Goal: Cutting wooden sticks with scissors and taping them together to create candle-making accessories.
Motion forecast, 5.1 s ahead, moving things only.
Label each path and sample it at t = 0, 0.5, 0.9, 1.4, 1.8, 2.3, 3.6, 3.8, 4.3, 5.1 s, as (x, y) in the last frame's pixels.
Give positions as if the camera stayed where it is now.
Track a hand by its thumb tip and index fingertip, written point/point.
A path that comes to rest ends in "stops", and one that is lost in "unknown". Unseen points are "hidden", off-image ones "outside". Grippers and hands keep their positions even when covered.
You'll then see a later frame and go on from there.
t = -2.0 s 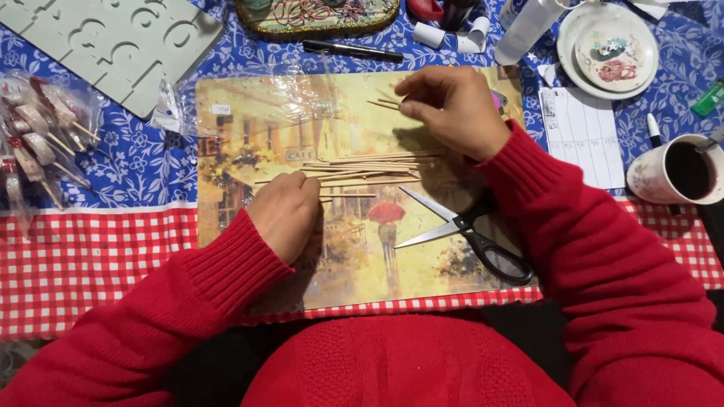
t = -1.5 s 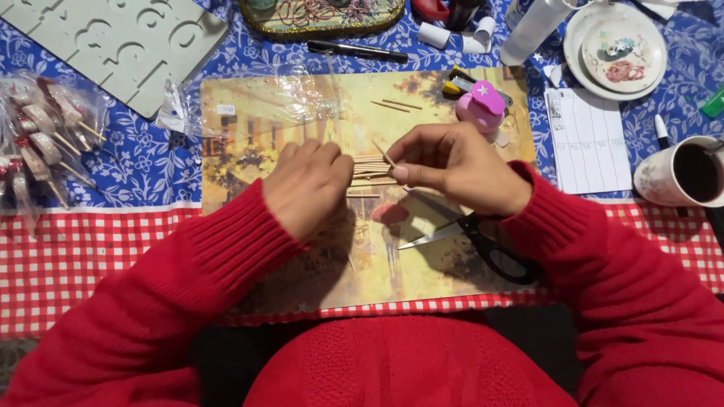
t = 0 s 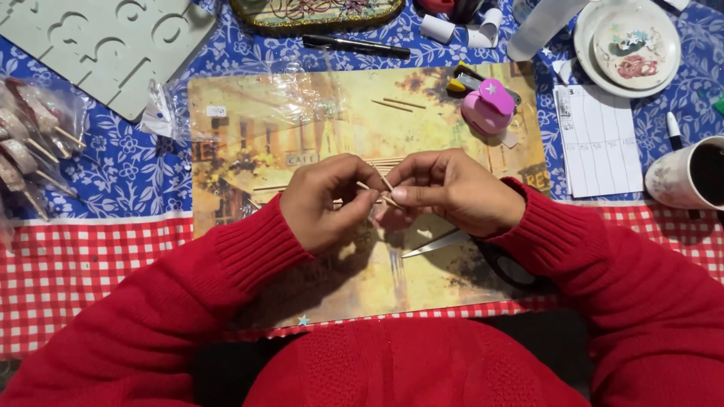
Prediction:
short wooden stick: (385, 181) (388, 179) (415, 125) (376, 173) (377, 180) (381, 172) (412, 102) (410, 102) (407, 100) (403, 104)
short wooden stick: (377, 193) (384, 190) (377, 178) (370, 164) (371, 166) (376, 167) (395, 118) stops
left hand: (370, 195)/(373, 190) (375, 188)/(371, 180) (368, 175)/(376, 176) (374, 183)/(378, 175) (373, 177)/(379, 175) (380, 184)/(382, 183) (394, 211)/(396, 210) (409, 252)/(395, 241) (277, 195)/(276, 194) (264, 195)/(268, 191)
right hand: (401, 192)/(388, 187) (401, 192)/(388, 189) (417, 151)/(411, 147) (392, 193)/(396, 175) (390, 201)/(393, 182) (387, 206)/(393, 191) (429, 122)/(428, 109) (427, 123)/(421, 117) (426, 110)/(424, 105) (422, 117)/(422, 110)

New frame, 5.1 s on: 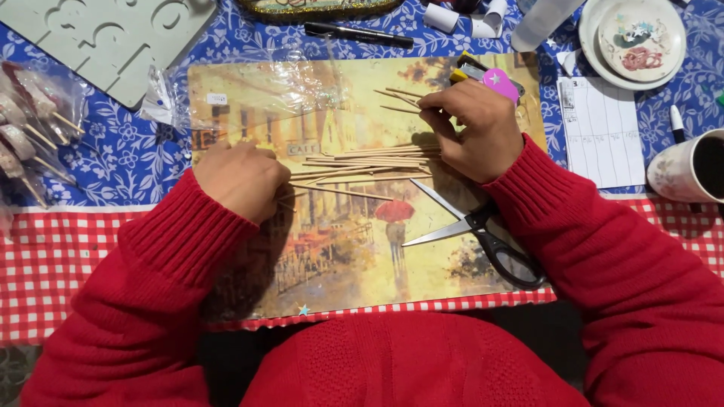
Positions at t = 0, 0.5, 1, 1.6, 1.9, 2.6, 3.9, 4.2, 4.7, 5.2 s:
short wooden stick: (407, 101) (401, 134) (376, 182) (382, 180) (366, 187) (372, 186) hidden (456, 75) (426, 101) (421, 105)
short wooden stick: hidden (297, 188) (365, 190) (350, 189) (360, 186) (367, 184) (409, 106) stops
long wooden skewer: (342, 191) (364, 199) (364, 199) (364, 199) (364, 199) (364, 199) (364, 199) (364, 199) (364, 199) (332, 219)
left hand: (266, 192)/(270, 188) (320, 205)/(321, 195) (368, 195)/(371, 189) (356, 194)/(355, 176) (368, 200)/(366, 186) (370, 196)/(369, 192) (366, 185)/(365, 180) (281, 145)/(280, 142) (278, 174)/(267, 172) (280, 157)/(275, 152)
right hand: (427, 114)/(427, 107) (414, 156)/(410, 146) (390, 202)/(379, 198) (393, 190)/(383, 186) (382, 210)/(374, 208) (383, 210)/(371, 207) (438, 110)/(431, 105) (456, 85)/(459, 79) (432, 114)/(434, 106) (429, 122)/(429, 111)

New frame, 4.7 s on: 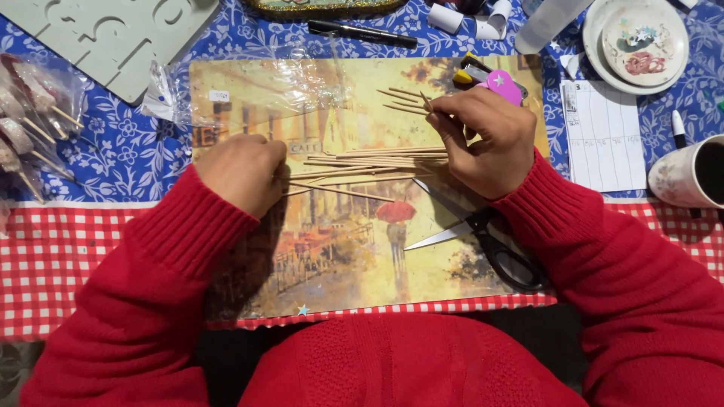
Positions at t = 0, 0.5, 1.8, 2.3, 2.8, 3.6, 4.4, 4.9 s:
short wooden stick: (427, 102) (422, 106) hidden hidden hidden (375, 165) (372, 191) (376, 192)
short wooden stick: hidden hidden (339, 149) hidden hidden (358, 152) (360, 160) (365, 163)
long wooden skewer: (343, 192) (333, 219) (349, 226) stops
bunch of wooden skewers: (378, 159) (375, 159) (367, 145) (372, 144) (381, 143) stops
left hand: (277, 173)/(266, 171) (280, 156)/(275, 151) (302, 166)/(301, 162) (325, 162)/(336, 151) (319, 155)/(326, 146) (367, 179)/(370, 176) (366, 177)/(371, 176) (369, 183)/(370, 178)
right hand: (432, 115)/(435, 107) (430, 123)/(430, 112) (403, 175)/(397, 158) (409, 163)/(402, 144) (409, 163)/(404, 143) (387, 187)/(380, 178) (385, 204)/(376, 187) (389, 202)/(382, 188)

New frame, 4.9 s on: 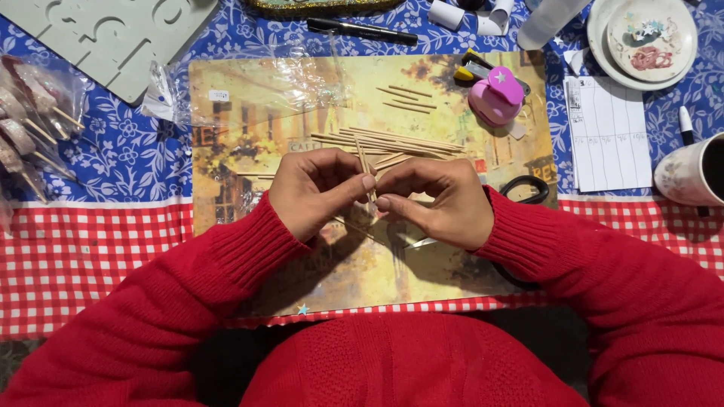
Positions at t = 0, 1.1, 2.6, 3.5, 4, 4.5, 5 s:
short wooden stick: (374, 191) (375, 190) (376, 172) hidden hidden (467, 69) (463, 74)
left hand: (368, 182)/(369, 177) (371, 184)/(373, 183) (364, 173)/(365, 171) (371, 186)/(371, 179) (336, 228)/(331, 221) (331, 217)/(334, 211) (337, 179)/(347, 167)
right hand: (387, 200)/(380, 186) (383, 206)/(381, 187) (390, 193)/(380, 179) (397, 177)/(395, 173) (428, 116)/(427, 113) (467, 74)/(475, 80) (463, 77)/(471, 84)

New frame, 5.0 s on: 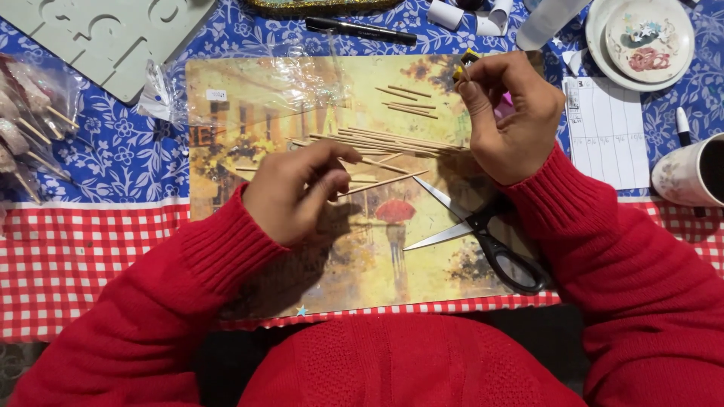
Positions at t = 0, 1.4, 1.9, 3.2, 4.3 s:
short wooden stick: (465, 75) (432, 97) (429, 100) (377, 189) hidden
short wooden stick: hidden hidden hidden (371, 180) (411, 101)
left hand: (339, 177)/(349, 166) (318, 164)/(323, 158) (309, 159)/(311, 148) (374, 182)/(376, 174) (375, 180)/(374, 177)
right hand: (465, 78)/(473, 84) (440, 103)/(447, 99) (436, 107)/(443, 104) (397, 202)/(380, 202) (437, 107)/(432, 98)

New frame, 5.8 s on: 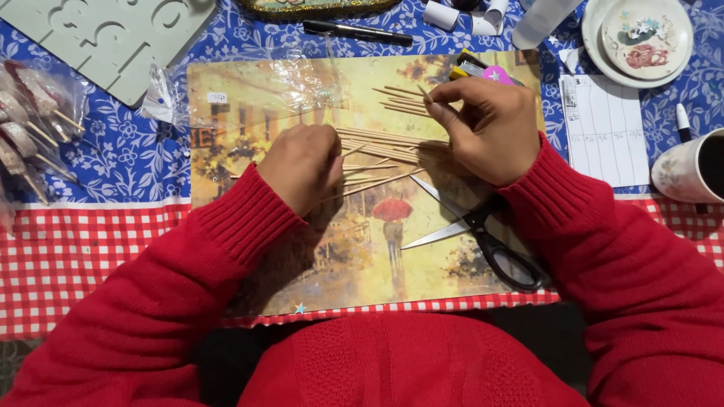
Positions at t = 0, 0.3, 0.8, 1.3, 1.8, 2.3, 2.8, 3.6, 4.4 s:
short wooden stick: (424, 94) (422, 102) (385, 159) (385, 159) (385, 161) (416, 147) (409, 156) (398, 170) (390, 152)
pointed wooden stick: (353, 150) (371, 145) (373, 149) (380, 152) (378, 152) (353, 136) (367, 153) (391, 180) (371, 155)
left hand: (338, 157)/(328, 152) (362, 165)/(368, 156) (376, 171)/(378, 168) (377, 175)/(381, 171) (377, 173)/(381, 173) (344, 143)/(344, 136) (339, 156)/(342, 149) (383, 186)/(380, 182) (380, 176)/(379, 176)
right hand: (435, 105)/(436, 96) (426, 123)/(422, 122) (392, 181)/(385, 177) (396, 181)/(387, 180) (395, 181)/(388, 182) (423, 142)/(429, 137) (431, 161)/(435, 151) (414, 185)/(412, 182) (398, 177)/(394, 176)

